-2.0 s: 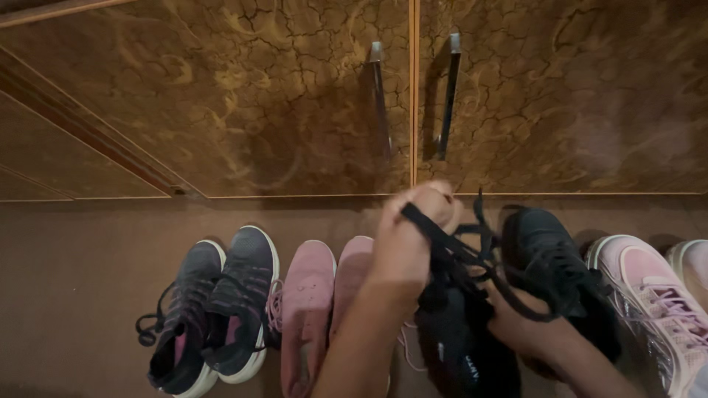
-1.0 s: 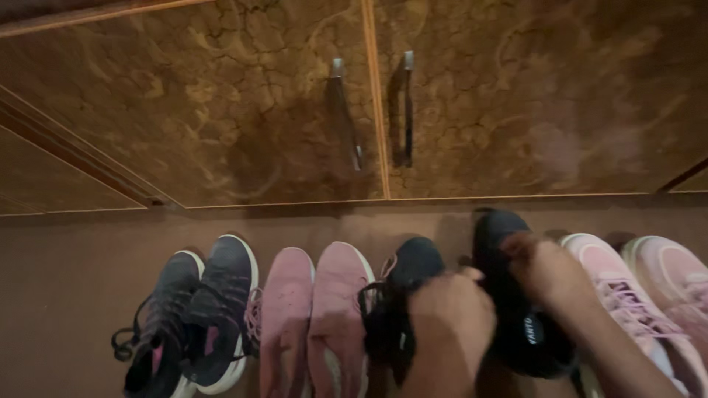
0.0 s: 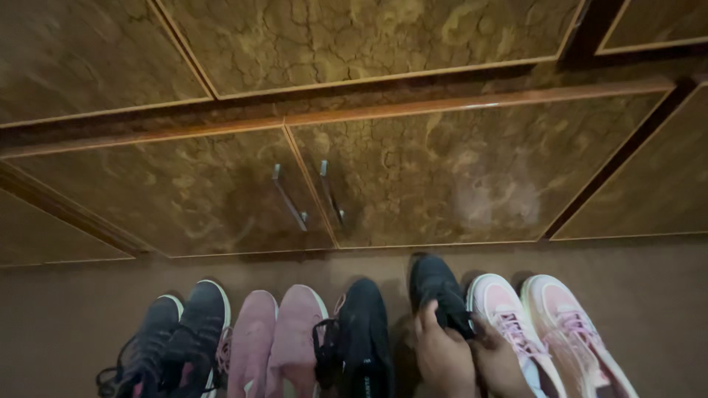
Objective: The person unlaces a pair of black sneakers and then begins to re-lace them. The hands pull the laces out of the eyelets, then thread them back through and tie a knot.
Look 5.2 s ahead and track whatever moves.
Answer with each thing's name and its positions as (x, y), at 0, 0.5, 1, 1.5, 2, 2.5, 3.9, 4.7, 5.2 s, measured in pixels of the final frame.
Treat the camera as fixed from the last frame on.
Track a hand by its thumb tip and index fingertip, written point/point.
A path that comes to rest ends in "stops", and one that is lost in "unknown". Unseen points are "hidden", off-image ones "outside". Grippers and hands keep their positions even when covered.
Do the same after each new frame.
black sneaker: (442, 304) (449, 296) (442, 299) (433, 289) (424, 292) (427, 287) (422, 298) (419, 288) (424, 300)
black shoelace: (454, 315) (455, 302) (422, 299) (444, 289) (447, 294) (437, 279) (417, 282) (405, 287) (399, 282)
left hand: (450, 332)/(435, 302) (451, 304)/(444, 294) (374, 269)/(357, 248) (421, 318)/(412, 286) (418, 324)/(423, 287) (430, 308)/(432, 290) (420, 276)/(413, 276) (433, 317)/(415, 280) (432, 309)/(412, 290)
right hand: (472, 340)/(471, 317) (482, 300)/(482, 286) (466, 294)/(466, 300) (459, 294)/(457, 299) (475, 295)/(477, 287) (453, 306)/(461, 293) (431, 300)/(434, 290) (416, 316)/(411, 311) (446, 312)/(452, 290)

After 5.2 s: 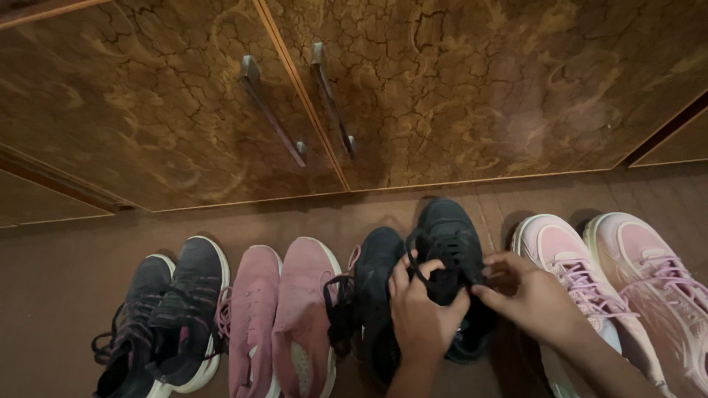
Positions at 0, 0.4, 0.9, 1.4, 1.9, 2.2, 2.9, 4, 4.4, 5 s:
black sneaker: (456, 279) (457, 279) (455, 272) (451, 278) (452, 278) (456, 280) (468, 280) (474, 287) stops
black shoelace: (434, 256) (439, 263) (467, 261) (444, 265) (447, 265) (458, 276) (466, 273) (475, 275) (486, 285) (521, 270)
left hand: (464, 289)/(441, 267) (458, 283)/(449, 274) (497, 340)/(472, 313) (439, 287)/(432, 276) (441, 277)/(437, 285) (437, 274)/(431, 280) (433, 275)/(424, 278) (464, 308)/(452, 296) stops
right hand: (477, 292)/(484, 268) (482, 291)/(491, 274) (519, 254)/(510, 241) (461, 286)/(458, 269) (456, 290)/(453, 272) (462, 285)/(471, 276) (455, 304)/(464, 308) (472, 286)/(488, 289) (486, 288)/(509, 299) (590, 220)/(589, 247)

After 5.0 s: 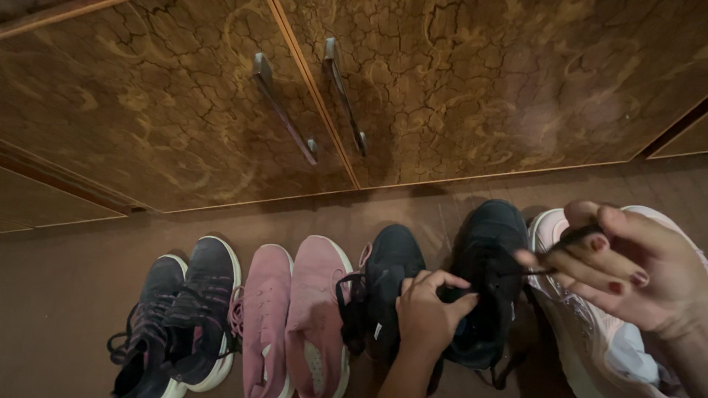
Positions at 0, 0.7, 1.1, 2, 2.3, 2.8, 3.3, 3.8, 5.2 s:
black shoelace: (537, 265) (493, 270) (527, 268) (486, 258) (482, 260) (487, 256) (490, 263) (528, 259) (504, 230)
left hand: (476, 301)/(462, 290) (471, 295)/(457, 287) (468, 288)/(453, 282) (499, 297)/(469, 297) (491, 283)/(472, 281) (495, 280)/(466, 241) (490, 273)/(463, 243) (486, 267)/(477, 268) (485, 276)/(463, 263)
right hand: (607, 213)/(608, 241) (488, 274)/(485, 257) (540, 255)/(556, 217) (482, 249)/(489, 266) (481, 269)/(484, 261) (486, 269)/(496, 275) (502, 268)/(502, 286) (546, 226)/(561, 240) (506, 233)/(508, 210)

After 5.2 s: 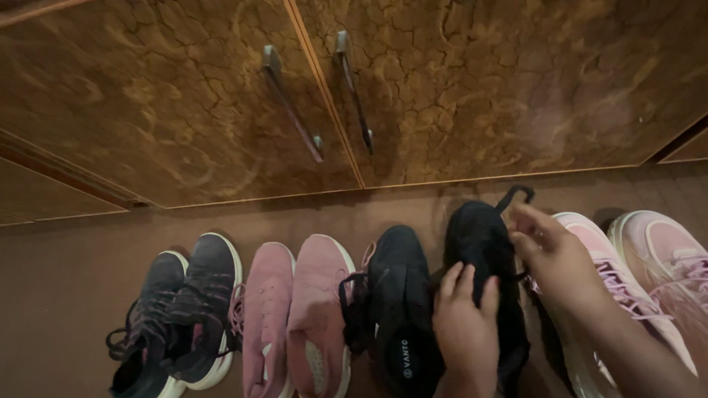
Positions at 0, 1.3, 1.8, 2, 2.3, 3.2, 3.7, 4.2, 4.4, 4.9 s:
black shoelace: (511, 232) (482, 257) (458, 239) (539, 244) (537, 268) (496, 267) (486, 263) (484, 263) (486, 261) (495, 257)
left hand: (491, 279)/(468, 265) (466, 263)/(468, 261) (415, 229)/(411, 227) (537, 277)/(532, 267) (494, 285)/(484, 259) (470, 277)/(476, 271) (430, 245)/(437, 255) (426, 242)/(413, 244) (441, 247)/(426, 251) (485, 279)/(480, 275)
right hand: (513, 235)/(515, 212) (486, 278)/(488, 265) (489, 286)/(489, 268) (550, 264)/(543, 248) (521, 273)/(524, 256) (520, 277)/(539, 259) (502, 289)/(519, 265) (501, 288)/(514, 265) stops

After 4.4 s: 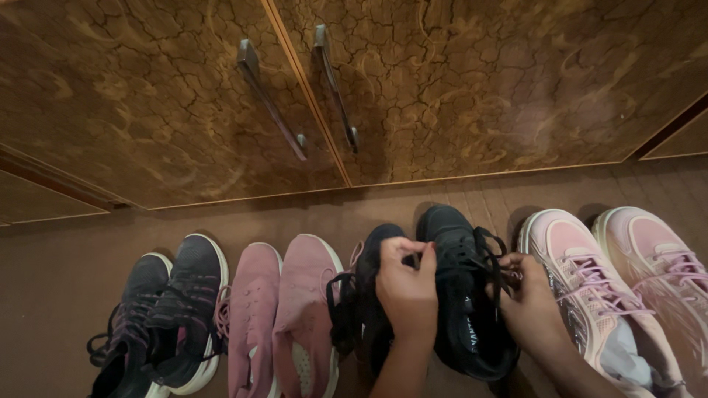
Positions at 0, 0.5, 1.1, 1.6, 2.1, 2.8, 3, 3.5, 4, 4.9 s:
black shoelace: (472, 259) (481, 254) (465, 255) (468, 253) (480, 253) (452, 263) (469, 260) (450, 261) (476, 269) (468, 264)
left hand: (427, 245)/(412, 249) (471, 277)/(467, 273) (403, 248)/(387, 237) (439, 253)/(418, 259) (471, 273)/(468, 265) (414, 266)/(410, 248) (470, 270)/(461, 266) (377, 210)/(391, 219) (493, 302)/(472, 324) (458, 264)/(449, 257)
right hand: (490, 287)/(502, 264) (489, 285)/(499, 263) (493, 284)/(502, 263) (493, 285)/(502, 266) (490, 286)/(500, 264) (489, 286)/(500, 264) (488, 286)/(499, 265) (491, 285)/(502, 264) (492, 290)/(475, 256) (479, 283)/(476, 254)

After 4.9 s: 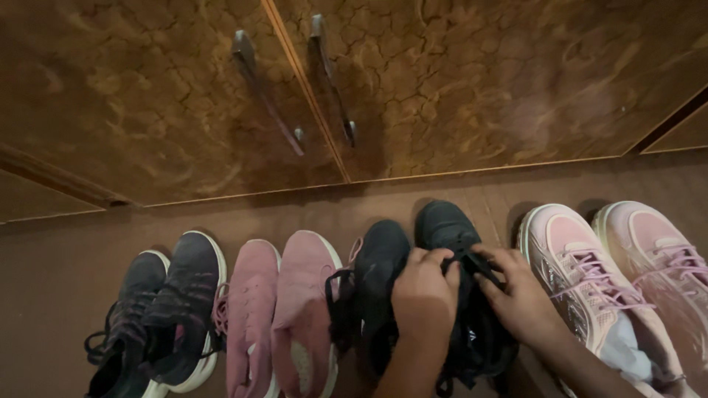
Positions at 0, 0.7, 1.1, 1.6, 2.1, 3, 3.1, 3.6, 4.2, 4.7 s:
black shoelace: (467, 261) (467, 263) (481, 273) (452, 261) (485, 275) (554, 270) (522, 265) (640, 137) (521, 240) (522, 248)
left hand: (457, 261)/(448, 254) (461, 259)/(445, 262) (484, 260)/(483, 269) (478, 303)/(436, 240) (489, 308)/(436, 243) (487, 308)/(442, 245) (473, 304)/(442, 239) (492, 305)/(441, 242) (481, 303)/(431, 236) (473, 318)/(453, 240)
right hand: (479, 280)/(475, 251) (466, 301)/(474, 258) (472, 307)/(484, 259) (460, 275)/(449, 259) (482, 273)/(498, 286) (480, 273)/(462, 242) (470, 283)/(456, 253) (636, 138)/(625, 147) (460, 263)/(453, 254) (459, 273)/(476, 274)

